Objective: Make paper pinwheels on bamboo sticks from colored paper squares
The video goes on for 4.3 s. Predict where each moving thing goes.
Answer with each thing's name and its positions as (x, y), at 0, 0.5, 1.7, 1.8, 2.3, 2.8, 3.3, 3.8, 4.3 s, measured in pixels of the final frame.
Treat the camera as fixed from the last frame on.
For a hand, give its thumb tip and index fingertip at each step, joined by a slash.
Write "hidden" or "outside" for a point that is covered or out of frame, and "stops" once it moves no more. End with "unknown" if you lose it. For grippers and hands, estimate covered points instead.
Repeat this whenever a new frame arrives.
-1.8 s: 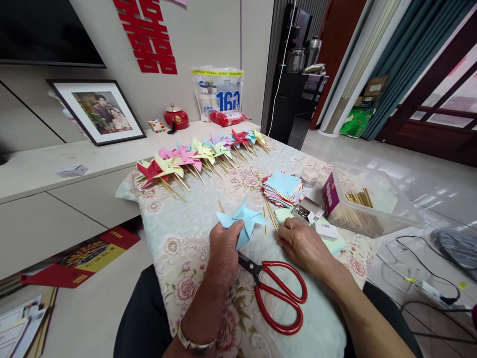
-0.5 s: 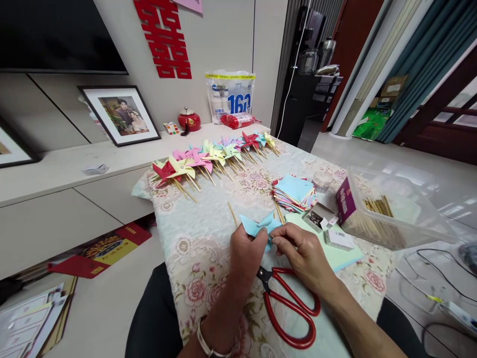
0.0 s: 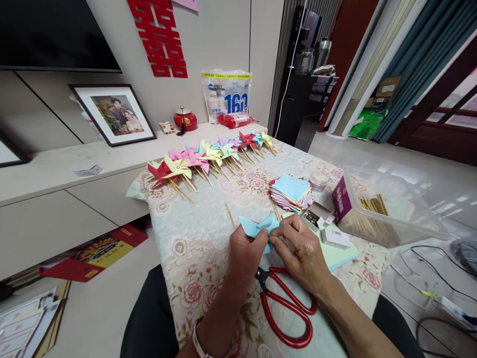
light blue paper pinwheel: (259, 228) (260, 228) (265, 231) (265, 230) (267, 232) (267, 231) (268, 231) (269, 232) (271, 234)
left hand: (268, 230)/(268, 230) (271, 231)/(271, 230) (273, 235)/(269, 238) (273, 235)/(269, 238) (274, 236)/(272, 238) (273, 235)/(268, 236) (274, 236)/(269, 237) (277, 236)/(273, 236) (282, 236)/(280, 232)
right hand: (275, 236)/(271, 241) (277, 234)/(271, 238) (276, 234)/(276, 240) (276, 233)/(278, 236) (275, 235)/(278, 207) (274, 234)/(276, 209) (275, 234)/(275, 210) (276, 233)/(275, 212) (278, 235)/(274, 216)

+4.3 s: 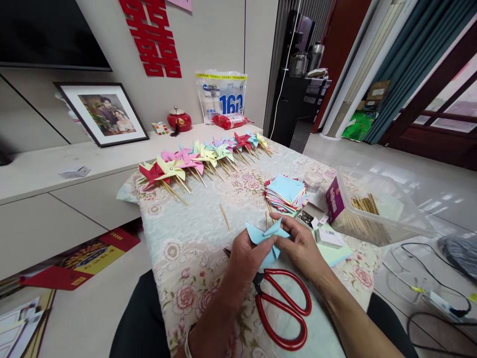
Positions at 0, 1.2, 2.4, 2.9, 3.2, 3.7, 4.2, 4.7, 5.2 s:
light blue paper pinwheel: (266, 236) (275, 237) (257, 234) (256, 222) (266, 217) (269, 217) (270, 217) (272, 216) (274, 215)
short bamboo stick: (224, 216) (224, 216) (240, 195) (250, 198) (256, 199) (260, 202) stops
left hand: (277, 238)/(275, 233) (245, 221)/(245, 223) (245, 195)/(244, 197) (254, 199)/(252, 201) (261, 203)/(258, 206) (265, 206)/(264, 208) (266, 205)/(264, 208) (262, 207)/(264, 210) (259, 209)/(265, 209)
right hand: (273, 237)/(269, 217) (280, 232)/(278, 214) (265, 221)/(263, 231) (261, 215)/(255, 221) (269, 209)/(263, 211) (273, 208)/(266, 210) (273, 207)/(266, 210) (272, 208)/(267, 211) (273, 209)/(265, 205)

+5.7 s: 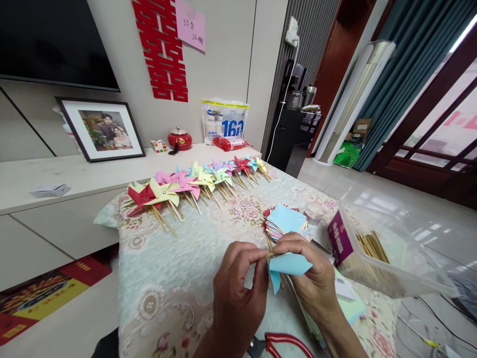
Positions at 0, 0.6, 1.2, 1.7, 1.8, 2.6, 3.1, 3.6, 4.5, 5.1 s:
light blue paper pinwheel: (285, 266) (285, 264) (289, 267) (276, 258) (275, 258) (259, 250) (259, 251) (261, 251) (251, 238) (254, 237)
short bamboo stick: (269, 256) (271, 255) (274, 258) hidden hidden hidden hidden hidden hidden (255, 273)
small metal thumbtack: hidden hidden hidden hidden hidden (260, 248) (259, 249) (257, 244) (252, 235) (256, 235)
left hand: (263, 259)/(271, 258) (262, 262)/(273, 258) (264, 266)/(278, 261) (262, 264)/(275, 262) (262, 263)/(274, 268) (264, 253)/(255, 264) (263, 256)/(253, 263) (255, 258)/(259, 258) (258, 254)/(254, 246) (265, 254)/(258, 245)
right hand: (283, 255)/(275, 255) (284, 254)/(278, 257) (288, 254)/(280, 261) (280, 252)/(278, 234) (279, 252)/(276, 232) (277, 248)/(270, 234) (277, 248)/(264, 244) (266, 251)/(271, 253) (278, 241)/(274, 239) (268, 247)/(264, 235)

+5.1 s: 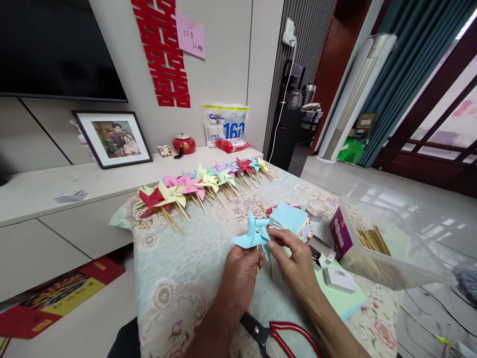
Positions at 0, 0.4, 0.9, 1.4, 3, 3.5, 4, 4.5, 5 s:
light blue paper pinwheel: (256, 233) (257, 234) (247, 230) (237, 228) hidden (237, 169) stops
short bamboo stick: (258, 265) (259, 265) (255, 257) (251, 249) hidden (245, 182) stops
small metal thumbtack: (258, 231) (258, 233) (247, 229) (238, 226) hidden hidden hidden hidden hidden
left hand: (267, 247)/(260, 240) (271, 247)/(265, 237) (260, 242)/(257, 237) (253, 237)/(251, 240) unknown
right hand: (270, 242)/(266, 231) (264, 246)/(269, 225) (264, 245)/(265, 231) (252, 254)/(254, 262) unknown

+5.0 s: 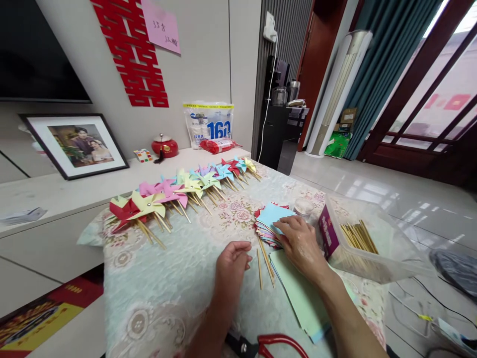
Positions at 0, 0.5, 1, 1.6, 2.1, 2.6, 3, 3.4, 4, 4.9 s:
light blue paper square: (274, 216) (274, 216) (274, 216) (276, 213) (277, 214) (283, 197) (229, 253) (231, 254) (239, 261) (235, 263)
left hand: (247, 253)/(249, 245) (249, 246)/(260, 221) (252, 242)/(260, 222) (254, 241)/(266, 222) (254, 242)/(267, 221) (243, 244)/(251, 220) (207, 269)/(212, 237) (226, 275)/(230, 259) (229, 270)/(231, 271) (224, 268)/(228, 262)
right hand: (280, 233)/(272, 226) (278, 233)/(272, 230) (278, 233)/(272, 230) (277, 235)/(265, 226) (281, 234)/(272, 225) (284, 227)/(282, 207) (243, 281)/(232, 274) (239, 283)/(229, 273) (259, 270)/(237, 246) (253, 266)/(239, 245)

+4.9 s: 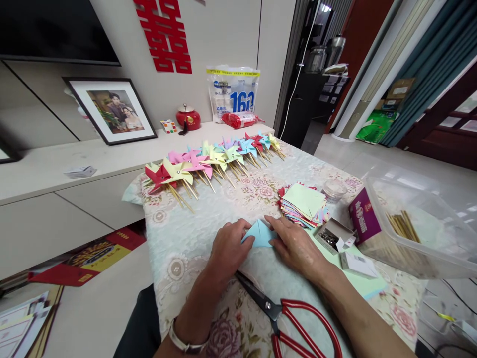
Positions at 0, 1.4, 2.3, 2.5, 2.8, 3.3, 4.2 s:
left hand: (248, 237)/(251, 232) (254, 241)/(250, 226) (253, 243)/(250, 228) (253, 244)/(251, 233) (253, 245)/(255, 233) (256, 248)/(255, 224) (266, 241)/(261, 242)
right hand: (276, 240)/(264, 219) (276, 247)/(263, 255) (282, 238)/(268, 234) (278, 238)/(268, 224) (275, 243)/(269, 215) (278, 247)/(266, 219) (275, 239)/(271, 210)

